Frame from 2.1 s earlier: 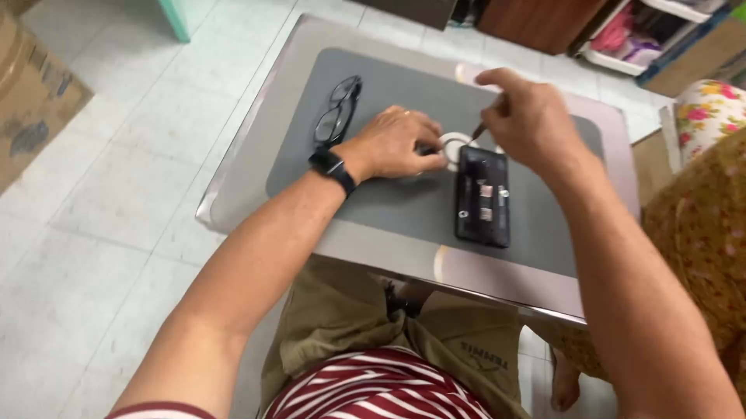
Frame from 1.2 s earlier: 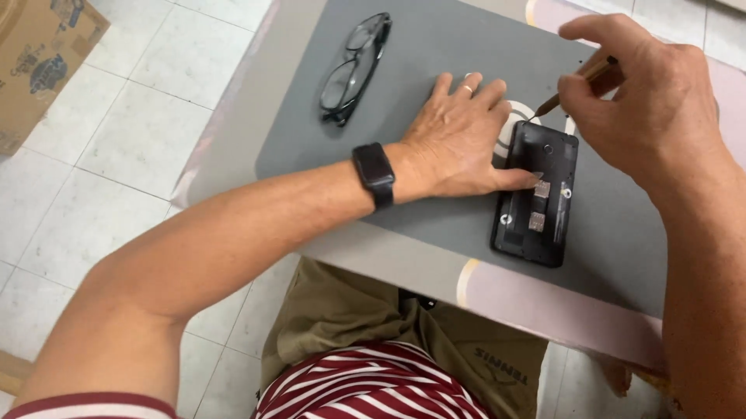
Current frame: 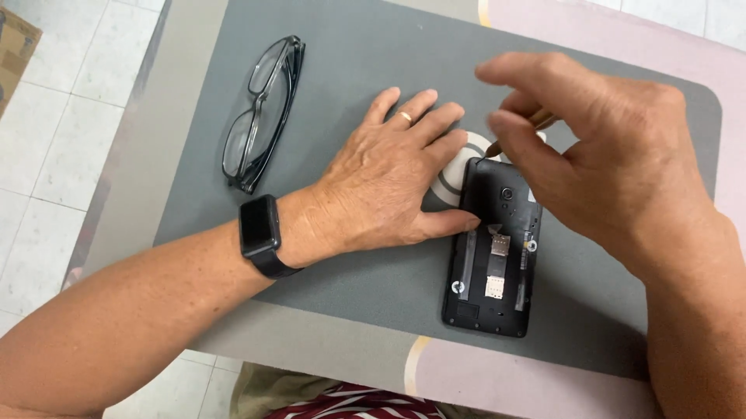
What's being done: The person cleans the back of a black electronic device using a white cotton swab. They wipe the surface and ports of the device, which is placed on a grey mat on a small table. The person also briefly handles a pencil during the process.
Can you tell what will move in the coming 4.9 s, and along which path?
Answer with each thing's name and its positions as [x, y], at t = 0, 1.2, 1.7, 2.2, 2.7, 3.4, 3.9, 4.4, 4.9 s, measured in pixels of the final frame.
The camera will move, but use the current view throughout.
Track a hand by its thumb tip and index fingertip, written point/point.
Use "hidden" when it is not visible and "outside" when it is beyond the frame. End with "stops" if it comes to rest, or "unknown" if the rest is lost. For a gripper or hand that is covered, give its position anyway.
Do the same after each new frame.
small brown-handled screwdriver: [530, 126] [525, 114] [503, 104] [513, 123] [509, 130] [491, 129] [489, 157] stops
left hand: [473, 226]/[452, 148] [470, 214]/[465, 148] [496, 240]/[468, 155] [497, 260]/[475, 161] [482, 345]/[476, 262] [472, 359]/[474, 289] [467, 346]/[471, 282] [463, 340]/[465, 275] [463, 345]/[465, 283]
right hand: [515, 114]/[489, 79] [529, 96]/[515, 57] [496, 67]/[521, 21] [538, 101]/[518, 49] [507, 106]/[506, 61] [496, 84]/[500, 45] [528, 121]/[476, 70] [528, 121]/[483, 60] [529, 121]/[500, 61]

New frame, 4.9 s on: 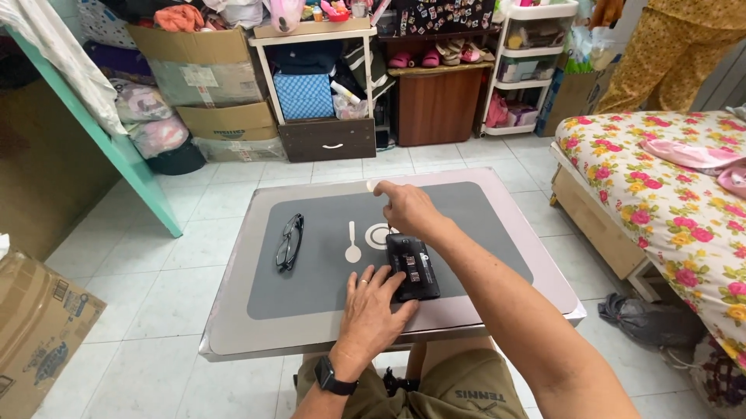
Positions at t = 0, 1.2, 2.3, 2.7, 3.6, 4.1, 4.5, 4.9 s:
left hand: [413, 300]/[404, 276] [413, 301]/[404, 276] [414, 301]/[405, 276] [414, 301]/[404, 276] [418, 308]/[405, 274] [430, 314]/[410, 275] [428, 313]/[407, 272] [423, 311]/[405, 274]
right hand: [395, 206]/[377, 194] [375, 203]/[382, 192] [389, 196]/[397, 205] [384, 194]/[394, 203] [390, 205]/[381, 196] [391, 210]/[375, 202] [388, 202]/[388, 204] [387, 206]/[380, 199]

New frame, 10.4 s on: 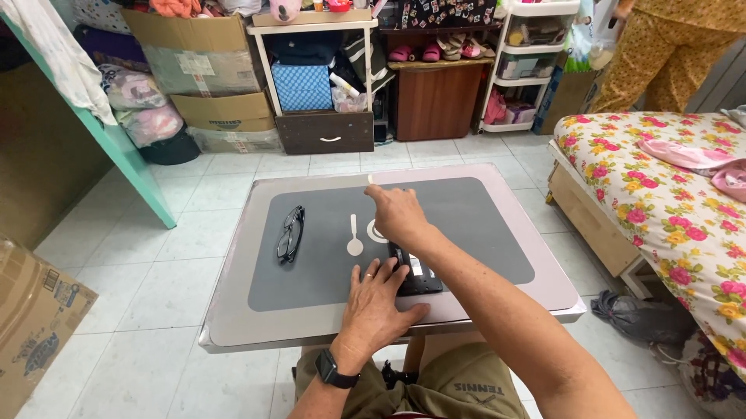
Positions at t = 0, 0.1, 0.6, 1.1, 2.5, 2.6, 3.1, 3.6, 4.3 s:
right hand: [394, 212]/[368, 193] [394, 209]/[371, 195] [390, 204]/[381, 196] [394, 202]/[379, 184] [393, 206]/[374, 191] [392, 205]/[378, 194] [391, 212]/[382, 201] [395, 212]/[369, 178] [391, 199]/[369, 185]

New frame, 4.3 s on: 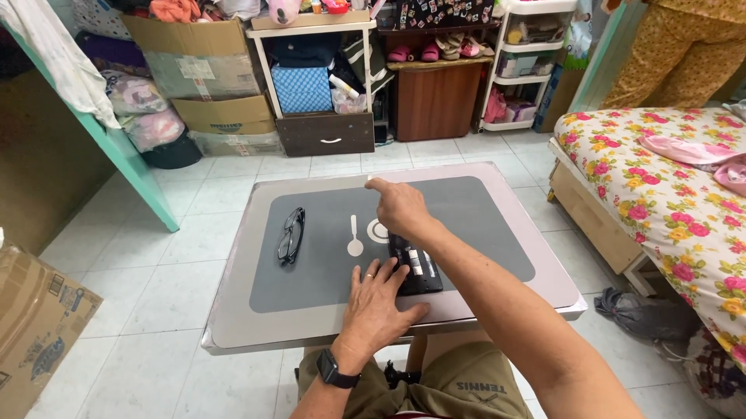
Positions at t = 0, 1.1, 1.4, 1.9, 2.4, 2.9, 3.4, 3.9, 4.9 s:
right hand: [390, 199]/[368, 186] [390, 205]/[379, 191] [390, 206]/[377, 187] [395, 207]/[371, 186] [398, 205]/[371, 188] [385, 204]/[370, 187] [384, 201]/[375, 191] [388, 203]/[384, 193] [393, 203]/[383, 191]

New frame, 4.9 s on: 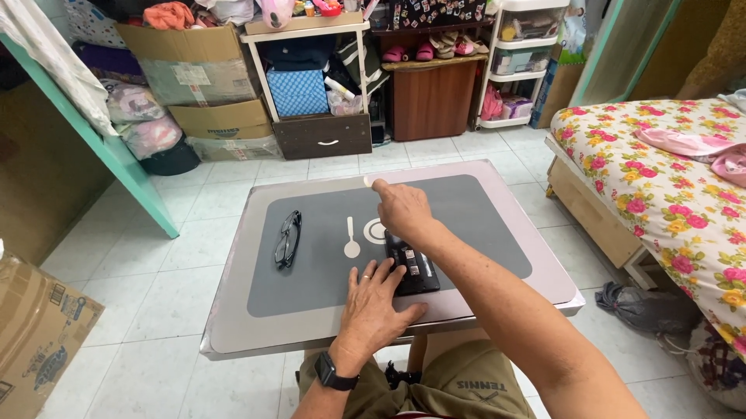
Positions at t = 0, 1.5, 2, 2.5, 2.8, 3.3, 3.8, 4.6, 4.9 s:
right hand: [388, 203]/[378, 192] [386, 202]/[379, 192] [385, 207]/[368, 188] [387, 207]/[369, 184] [388, 211]/[365, 185] [385, 206]/[372, 185] [386, 207]/[367, 188] [388, 205]/[369, 185] [384, 202]/[375, 183]

